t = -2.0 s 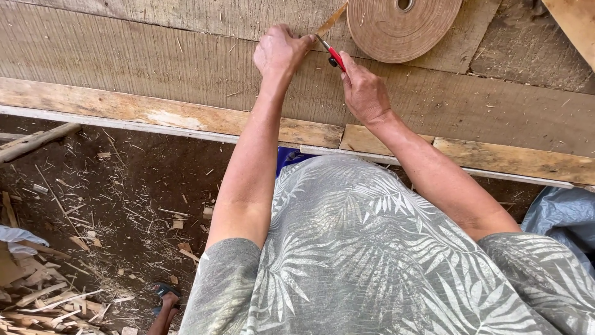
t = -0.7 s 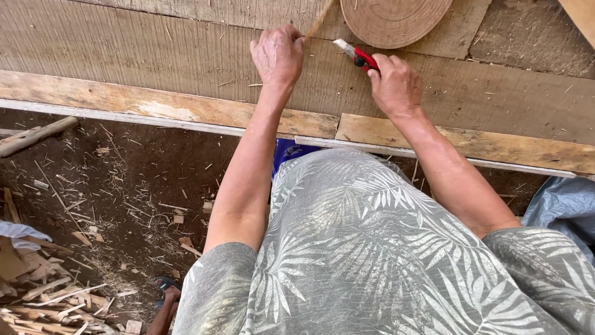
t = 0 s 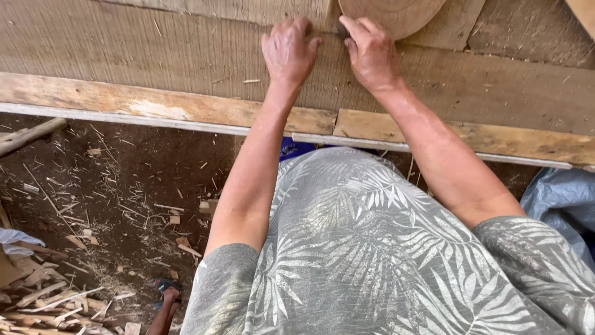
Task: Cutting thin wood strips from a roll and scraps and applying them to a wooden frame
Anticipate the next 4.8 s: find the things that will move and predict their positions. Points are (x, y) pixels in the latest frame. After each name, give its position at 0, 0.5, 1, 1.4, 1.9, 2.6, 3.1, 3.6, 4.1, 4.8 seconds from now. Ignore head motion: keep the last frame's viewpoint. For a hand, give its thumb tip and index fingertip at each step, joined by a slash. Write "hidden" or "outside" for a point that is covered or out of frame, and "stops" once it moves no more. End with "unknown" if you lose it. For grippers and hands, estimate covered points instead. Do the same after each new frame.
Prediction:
short perforated brown tape strip: hidden hidden (319, 28) (306, 32) (288, 38) (257, 58) (106, 50) (30, 29) outside outside
left hand: (317, 37)/(310, 35) (316, 36)/(315, 36) (311, 37)/(311, 40) (302, 42)/(302, 49) (289, 40)/(288, 39) (243, 60)/(246, 51) (80, 48)/(87, 41) (18, 40)/(23, 24) outside outside
right hand: (348, 41)/(343, 17) (333, 18)/(327, 11) (338, 7)/(331, 15) (317, 4)/outside (295, 49)/(285, 56) (266, 54)/(269, 39) (128, 46)/(131, 36) (36, 23)/(36, 9) outside unknown

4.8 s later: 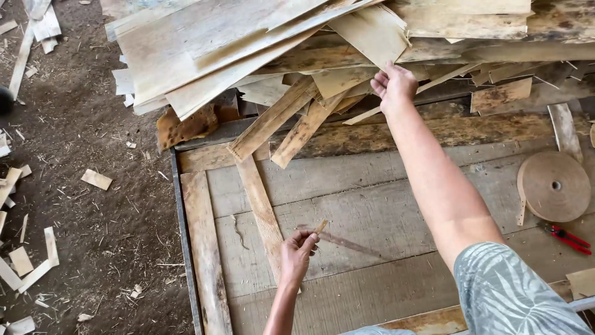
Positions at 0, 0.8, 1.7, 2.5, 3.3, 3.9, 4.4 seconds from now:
short perforated brown tape strip: (320, 229) (321, 195) (235, 55) (305, 127) (305, 143) (290, 171) (253, 197)
pale forked veneer sheet: (374, 33) (377, 28) (384, 75) (416, 41) stops
bunch of large pale veneer sheets: (218, 42) (218, 42) (221, 31) (191, 56) stops
left hand: (315, 235)/(319, 234) (319, 199)/(321, 200) (234, 68)/(237, 71) (305, 134)/(305, 138) (303, 150)/(303, 151) (287, 176)/(288, 176) (253, 202)/(253, 201)
right hand: (387, 62)/(390, 65) (387, 58)/(387, 64) (398, 132)/(400, 137) (367, 95)/(366, 97) (347, 85)/(348, 89) (274, 112)/(277, 113) (230, 117)/(229, 116)

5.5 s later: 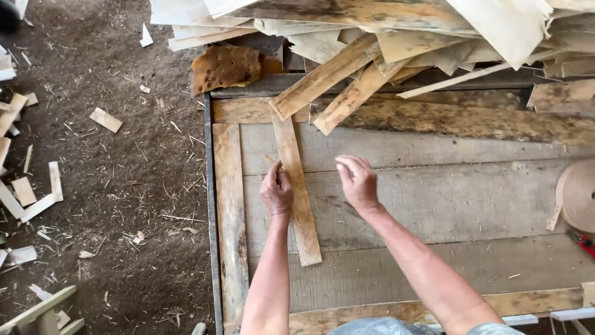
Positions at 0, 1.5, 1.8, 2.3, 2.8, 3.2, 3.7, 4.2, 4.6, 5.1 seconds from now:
short perforated brown tape strip: (271, 160) (215, 79) (213, 80) (215, 79) (230, 73) (231, 74) (227, 73) (228, 49) (201, 84) (203, 84)
left hand: (280, 169)/(281, 162) (205, 90)/(173, 79) (227, 90)/(214, 73) (236, 95)/(219, 72) (238, 94)/(218, 72) (248, 88)/(224, 62) (250, 91)/(232, 72) (215, 94)/(178, 74) (209, 115)/(199, 76) (210, 117)/(200, 79)
right hand: (337, 164)/(334, 158) (226, 75)/(226, 70) (223, 72)/(230, 69) (233, 68)/(236, 78) (249, 71)/(255, 70) (249, 70)/(254, 69) (249, 71)/(250, 72) (236, 49)/(241, 48) (211, 80)/(219, 82) (234, 75)/(230, 78)

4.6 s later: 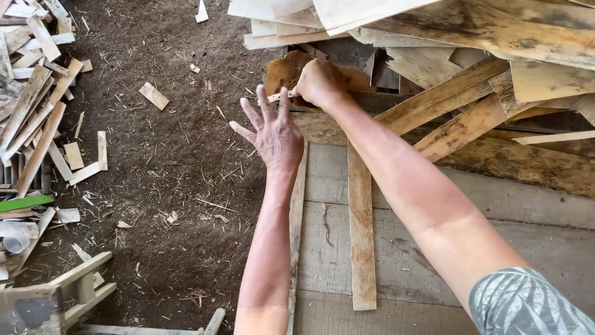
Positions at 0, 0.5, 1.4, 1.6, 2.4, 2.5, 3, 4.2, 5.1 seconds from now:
short perforated brown tape strip: (281, 96) (282, 96) outside outside outside outside outside outside outside
left hand: (284, 132)/(282, 88) (284, 134)/(281, 90) (450, 318)/(447, 295) outside/(498, 330) outside outside outside outside outside
right hand: (292, 91)/(300, 95) (316, 87)/(312, 91) outside outside outside outside outside outside outside

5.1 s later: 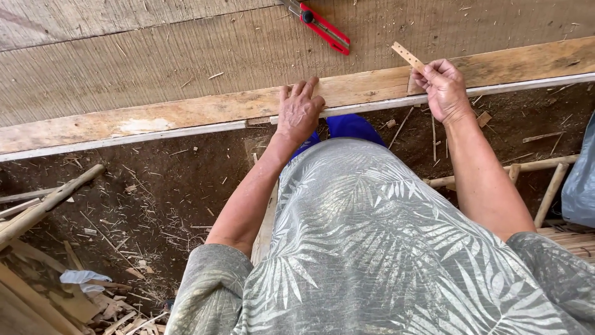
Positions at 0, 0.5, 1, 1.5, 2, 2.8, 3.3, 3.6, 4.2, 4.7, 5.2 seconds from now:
short perforated brown tape strip: (408, 57) (408, 58) (407, 60) (402, 66) (399, 69) (378, 81) (399, 66) (380, 75) (318, 91) (323, 97) (324, 101)
left hand: (318, 106)/(319, 108) (321, 100)/(314, 108) (258, 151)/(257, 154) (294, 98)/(300, 91) (304, 90)/(315, 78) (313, 107)/(313, 80) (311, 103)/(313, 83) (311, 103)/(303, 81) (312, 108)/(287, 84) (312, 109)/(302, 92) (305, 99)/(306, 92)
right hand: (423, 70)/(427, 70) (422, 69)/(428, 69) (422, 66)/(427, 67) (418, 70)/(423, 71) (415, 73)/(421, 74) (396, 81)/(401, 80) (414, 70)/(418, 70) (398, 77)/(402, 76) (329, 89)/(334, 89) (334, 94)/(338, 93) (331, 93)/(332, 90)

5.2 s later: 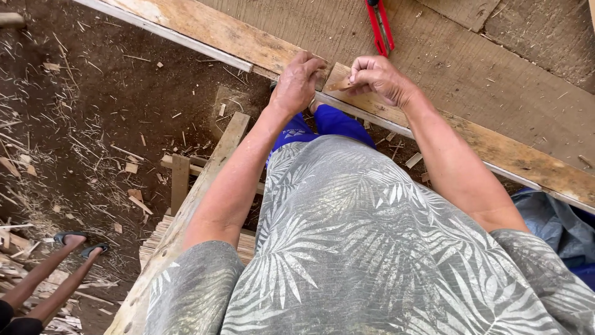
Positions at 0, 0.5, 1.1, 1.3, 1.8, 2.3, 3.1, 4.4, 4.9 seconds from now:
short perforated brown tape strip: (340, 85) (323, 73) (324, 69) (325, 68) (327, 68) (330, 70) (334, 68) (334, 65) hidden
left hand: (321, 72)/(326, 66) (318, 79)/(323, 62) (315, 78)/(322, 64) (316, 79)/(322, 64) (315, 80)/(322, 65) (332, 86)/(324, 64) (325, 80)/(325, 64) (329, 77)/(336, 65) (329, 82)/(332, 66)
right hand: (351, 81)/(355, 79) (340, 80)/(346, 70) (345, 74)/(342, 72) (345, 72)/(341, 72) (344, 73)/(344, 71) (342, 74)/(343, 72) (341, 59)/(347, 56) (341, 59)/(339, 58) (346, 51)/(344, 52)

